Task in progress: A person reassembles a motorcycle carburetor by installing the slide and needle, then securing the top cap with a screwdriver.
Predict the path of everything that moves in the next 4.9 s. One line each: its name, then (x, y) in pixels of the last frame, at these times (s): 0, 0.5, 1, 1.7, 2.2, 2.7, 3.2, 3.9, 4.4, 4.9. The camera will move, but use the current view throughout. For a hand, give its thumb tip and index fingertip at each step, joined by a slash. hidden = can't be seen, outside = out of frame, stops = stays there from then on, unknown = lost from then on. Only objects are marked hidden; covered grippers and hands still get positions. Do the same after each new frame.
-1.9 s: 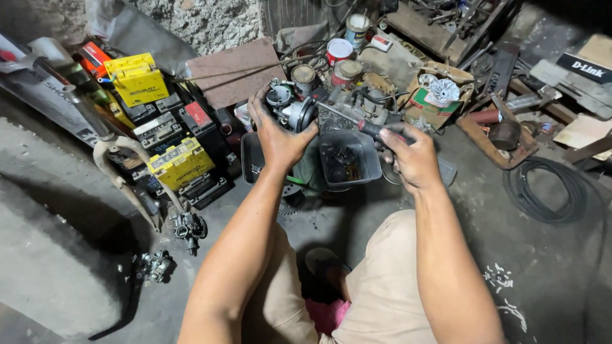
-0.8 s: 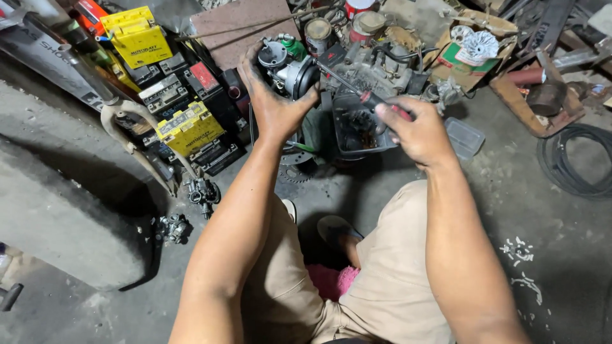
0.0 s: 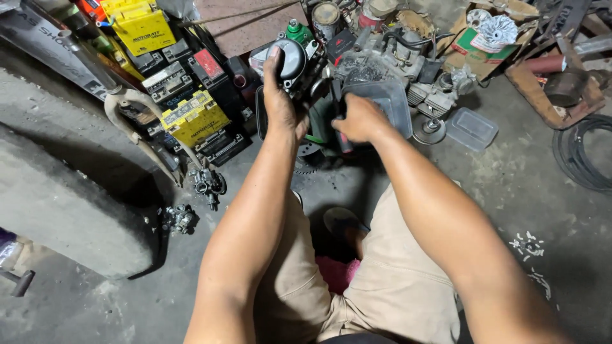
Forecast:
metal carburetor body with black cap: (296, 65) (303, 70) (313, 69) (301, 71) (311, 73) (305, 84) (279, 75) (242, 59) (242, 63) (236, 66)
red and black screwdriver: (340, 117) hidden hidden hidden hidden hidden hidden (304, 113) stops
left hand: (278, 52)/(285, 50) (283, 51)/(303, 48) (294, 42)/(313, 53) (271, 52)/(309, 53) (275, 52)/(326, 59) (310, 76)/(287, 72) (301, 86)/(285, 81) (240, 58)/(243, 62) (247, 70)/(236, 71) (253, 73)/(231, 77)
right hand: (335, 123)/(347, 111) (333, 120)/(336, 118) (330, 111)/(329, 106) (353, 53)/(350, 67) (325, 96)/(337, 48) (313, 98)/(335, 29) (297, 99)/(293, 25) (315, 148)/(321, 125) (319, 153)/(318, 133) (310, 134)/(311, 121)

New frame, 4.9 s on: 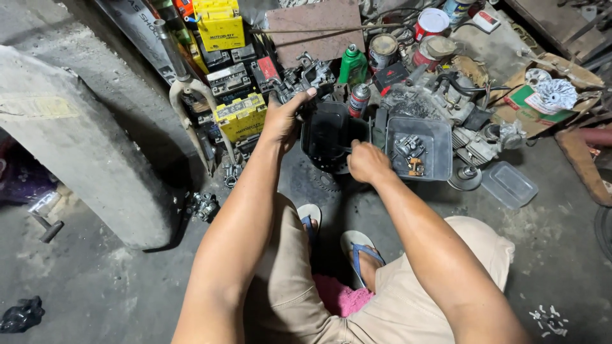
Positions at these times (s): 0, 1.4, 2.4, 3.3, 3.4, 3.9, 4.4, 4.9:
metal carburetor body with black cap: (304, 82) (308, 77) (308, 73) (304, 69) (304, 67) (302, 73) stops
green-handled wire brush: (346, 150) (357, 99) (361, 102) (347, 105) (346, 105) (348, 105) (355, 99) (357, 99)
left hand: (320, 92)/(295, 90) (315, 88)/(294, 87) (309, 72)/(290, 79) (293, 57)/(295, 71) (293, 55)/(299, 68) (288, 69)/(302, 74) (294, 64)/(296, 73) (295, 67)/(296, 78)
right hand: (352, 156)/(355, 144) (366, 105)/(373, 123) (366, 110)/(371, 124) (351, 114)/(354, 125) (354, 113)/(357, 122) (352, 114)/(358, 123) (364, 109)/(369, 122) (361, 110)/(364, 125)

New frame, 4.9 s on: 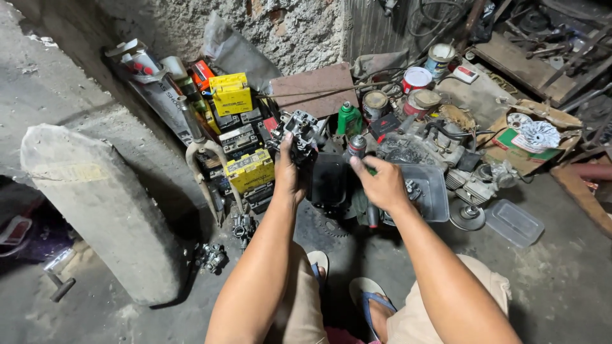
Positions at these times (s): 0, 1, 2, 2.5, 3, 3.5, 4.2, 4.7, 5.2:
metal carburetor body with black cap: (297, 136) (304, 137) (304, 133) (303, 132) (303, 131) (313, 138) (317, 144) (326, 140) (322, 140)
green-handled wire brush: (344, 155) (349, 159) (351, 150) (352, 150) (350, 150) (376, 143) (365, 157) (375, 138) (377, 139)
left hand: (291, 130)/(294, 138) (299, 131)/(293, 136) (297, 140)/(282, 146) (294, 138)/(296, 132) (297, 138)/(280, 141) (310, 145)/(284, 142) (332, 147)/(303, 137) (339, 150)/(295, 137) (334, 146)/(295, 138)
right hand: (352, 163)/(356, 175) (355, 159)/(361, 170) (368, 154)/(390, 175) (369, 152)/(376, 168) (366, 152)/(371, 156) (391, 149)/(395, 147) (378, 159)/(391, 174) (386, 142)/(390, 151) (385, 143)/(391, 155)

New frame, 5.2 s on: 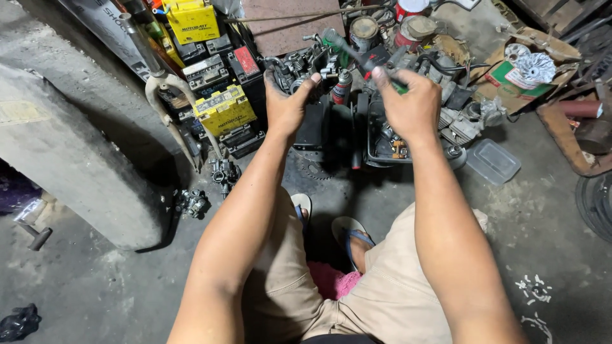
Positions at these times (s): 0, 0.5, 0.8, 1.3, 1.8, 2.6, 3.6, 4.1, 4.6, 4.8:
metal carburetor body with black cap: (300, 69) (301, 68) (298, 65) (293, 67) (289, 58) (302, 60) (322, 65) (322, 67) (331, 68) (330, 66)
green-handled wire brush: (363, 60) (363, 64) (384, 50) (350, 116) (323, 138) (329, 141) stops
left hand: (315, 75)/(269, 68) (317, 74)/(287, 70) (315, 77)/(284, 72) (303, 61)/(276, 69) (277, 64)/(279, 67) (285, 65)/(291, 59) (308, 62)/(321, 59) (306, 60)/(322, 60) (315, 63)/(327, 61) (319, 55)/(326, 62)
right hand: (373, 71)/(379, 87) (377, 73)/(382, 86) (393, 69)/(393, 81) (356, 119)/(361, 112) (331, 148)/(338, 131) (407, 109)/(418, 99) (382, 139)/(401, 118) (392, 127)/(409, 117) (388, 142)/(405, 143) (389, 144)/(400, 144)

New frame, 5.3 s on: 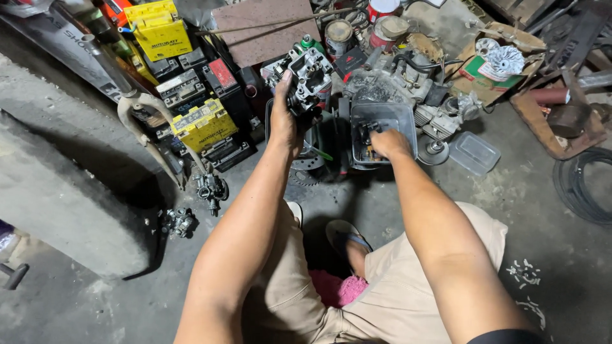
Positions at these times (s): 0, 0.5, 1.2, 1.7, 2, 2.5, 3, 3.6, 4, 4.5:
orange-brown carburetor float: (372, 153) (372, 153) (361, 154) (360, 152) (359, 152) (361, 154) (383, 153) hidden hidden hidden
right hand: (372, 135)/(385, 142) (385, 148)/(390, 147) (365, 143)/(369, 149) (364, 156)/(362, 147) (360, 153)/(359, 147) (363, 156)/(361, 147) (384, 150)/(391, 147) (361, 156)/(363, 150) stops

